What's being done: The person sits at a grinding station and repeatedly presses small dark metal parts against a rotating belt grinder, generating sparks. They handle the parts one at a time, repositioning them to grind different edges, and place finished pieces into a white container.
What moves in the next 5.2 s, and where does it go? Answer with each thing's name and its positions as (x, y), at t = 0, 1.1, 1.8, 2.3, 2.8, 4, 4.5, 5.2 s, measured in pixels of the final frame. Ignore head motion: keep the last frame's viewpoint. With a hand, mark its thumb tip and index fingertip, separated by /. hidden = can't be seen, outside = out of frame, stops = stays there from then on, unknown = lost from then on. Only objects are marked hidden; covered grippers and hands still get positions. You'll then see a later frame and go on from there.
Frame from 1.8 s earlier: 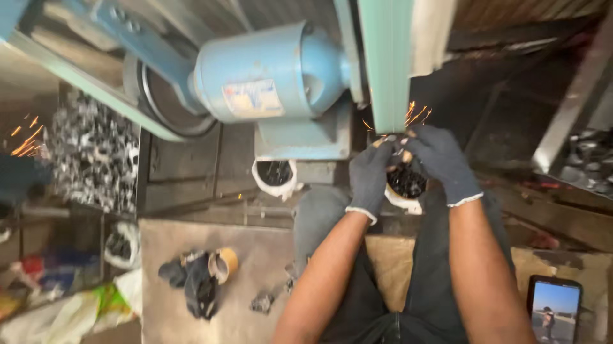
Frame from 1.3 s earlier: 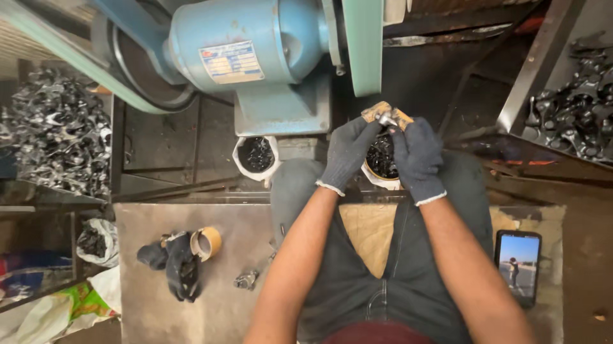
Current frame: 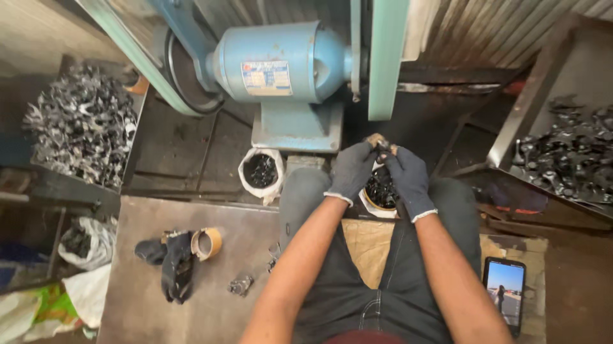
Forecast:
small dark metal part: (382, 148) (375, 143) (387, 135) (400, 137) (385, 169) (383, 137) (383, 154) (389, 141)
left hand: (379, 153)/(375, 147) (372, 145)/(368, 146) (381, 143)/(375, 150) (390, 143)/(383, 148) (382, 164)/(387, 168) (375, 139)/(376, 140) (374, 151)/(374, 160) (379, 146)/(377, 149)
right hand: (385, 155)/(389, 147) (384, 150)/(383, 153) (399, 138)/(396, 135) (405, 143)/(407, 132) (379, 183)/(376, 158) (380, 150)/(376, 136) (380, 168)/(376, 145) (388, 153)/(391, 135)

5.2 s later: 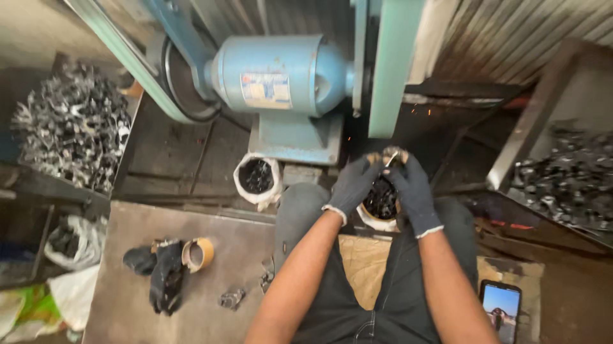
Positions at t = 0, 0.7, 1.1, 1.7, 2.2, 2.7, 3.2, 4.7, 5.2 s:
small dark metal part: (389, 160) (397, 147) hidden hidden hidden hidden hidden hidden hidden
small dark metal part: hidden hidden hidden (467, 174) (388, 188) (374, 165) (388, 153) (375, 155) (383, 157)
left hand: (378, 164)/(376, 166) (386, 156)/(393, 155) (394, 195)/(387, 192) (400, 196)/(403, 190) (382, 193)/(387, 177) (365, 163)/(357, 168) (382, 152)/(380, 154) (370, 153)/(373, 158) (381, 154)/(379, 160)
right hand: (388, 172)/(391, 153) (404, 137)/(406, 128) (509, 172)/(529, 163) (452, 183)/(467, 173) (386, 195)/(386, 194) (379, 167)/(379, 164) (394, 157)/(396, 154) (383, 155)/(382, 151) (391, 157)/(390, 156)

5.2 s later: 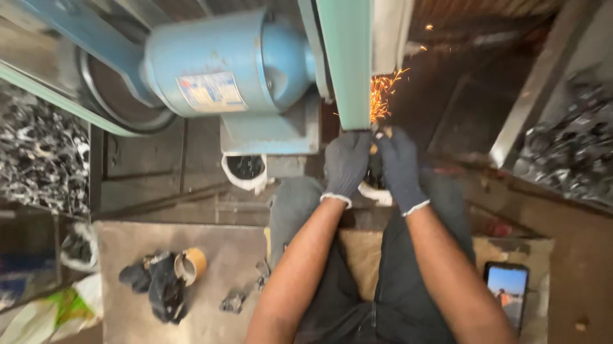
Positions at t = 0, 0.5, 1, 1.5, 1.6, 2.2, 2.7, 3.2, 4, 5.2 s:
small dark metal part: (372, 136) (375, 145) (357, 132) (367, 128) (370, 131) (368, 159) (373, 185) (369, 157) (365, 143) (363, 137)
left hand: (369, 134)/(367, 140) (363, 156)/(360, 144) (353, 137)/(347, 146) (365, 138)/(360, 148) (369, 137)/(365, 147) (360, 159)/(358, 161) (366, 179)/(374, 185) (360, 151)/(369, 157) (354, 144)/(359, 149) (354, 131)/(356, 135)
right hand: (381, 135)/(380, 133) (383, 150)/(377, 146) (364, 133)/(365, 138) (380, 129)/(377, 127) (383, 127)/(380, 124) (363, 175)/(376, 148) (369, 211)/(364, 172) (360, 176)/(357, 148) (356, 157)/(353, 136) (360, 140)/(353, 130)

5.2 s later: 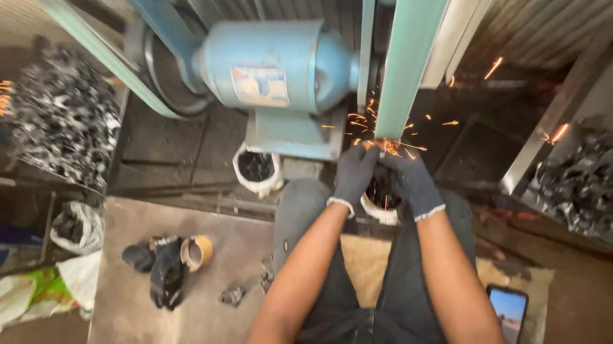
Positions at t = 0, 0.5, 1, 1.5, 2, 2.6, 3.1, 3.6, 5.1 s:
small dark metal part: (385, 152) (384, 157) (392, 153) (410, 136) hidden hidden hidden hidden hidden
small dark metal part: hidden hidden hidden hidden hidden hidden (560, 168) (393, 192) (384, 150)
left hand: (378, 145)/(377, 150) (376, 160)/(382, 163) (381, 156)/(380, 157) (398, 154)/(404, 155) (389, 184)/(381, 170) (405, 207)/(396, 203) (407, 204)/(407, 196) (388, 201)/(388, 182) (380, 148)/(380, 150)
right hand: (381, 154)/(376, 144) (382, 169)/(376, 154) (389, 168)/(389, 147) (412, 138)/(413, 128) (466, 162)/(477, 147) (512, 168)/(542, 161) (538, 172)/(559, 168) (405, 200)/(407, 192) (394, 155)/(394, 148)

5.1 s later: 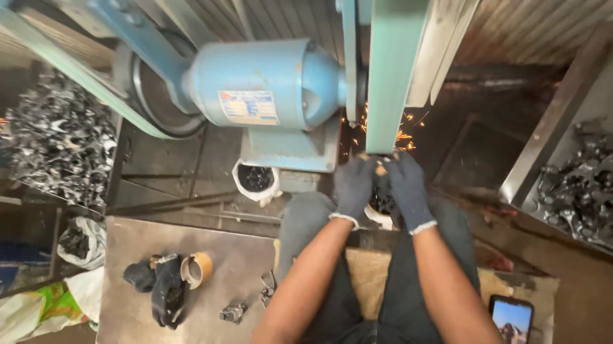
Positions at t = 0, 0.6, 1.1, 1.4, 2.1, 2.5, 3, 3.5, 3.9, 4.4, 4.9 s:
small dark metal part: (379, 160) (379, 159) (392, 173) (385, 170) (393, 157) (389, 169) (373, 157) (390, 153) (406, 152) (387, 191) (378, 159)
left hand: (374, 159)/(375, 160) (372, 159)/(368, 162) (382, 179)/(373, 186) (379, 168)/(380, 169) (388, 157)/(384, 163) (377, 179)/(376, 168) (368, 159)/(366, 164) (381, 161)/(377, 167) (402, 157)/(395, 167) (383, 192)/(383, 189) (371, 163)/(375, 165)
right hand: (390, 164)/(391, 156) (387, 161)/(382, 156) (397, 181)/(399, 172) (392, 173)/(394, 173) (398, 161)/(396, 161) (392, 175)/(385, 169) (381, 156)/(381, 153) (400, 157)/(396, 154) (416, 157)/(412, 150) (385, 206)/(381, 179) (375, 170)/(368, 162)

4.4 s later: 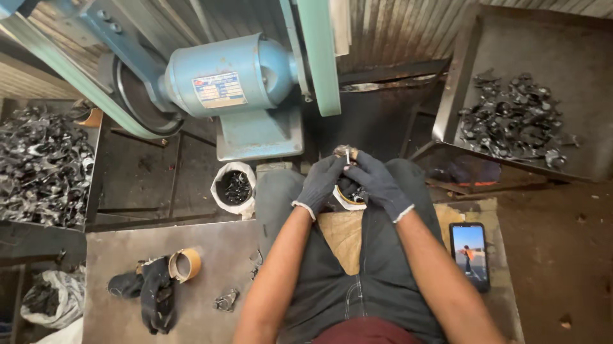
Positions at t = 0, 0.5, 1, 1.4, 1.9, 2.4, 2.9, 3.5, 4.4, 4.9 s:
small dark metal part: (347, 158) (337, 140) (343, 144) (338, 131) (337, 137) (351, 142) (352, 120) hidden hidden hidden
small dark metal part: hidden hidden hidden hidden hidden hidden hidden hidden (352, 163) (340, 146)
left hand: (344, 159)/(344, 160) (332, 144)/(336, 148) (337, 147)/(336, 151) (334, 135)/(329, 147) (331, 144)/(337, 149) (341, 145)/(343, 149) (346, 136)/(353, 133) (361, 189)/(353, 183) (345, 163)/(342, 155) (335, 147)/(323, 157)
right hand: (347, 169)/(340, 149) (335, 147)/(329, 144) (343, 155)/(339, 132) (338, 143)/(334, 129) (336, 144)/(328, 139) (353, 150)/(349, 136) (353, 114)/(353, 108) (485, 157)/(498, 152) (360, 171)/(356, 161) (347, 146)/(348, 145)

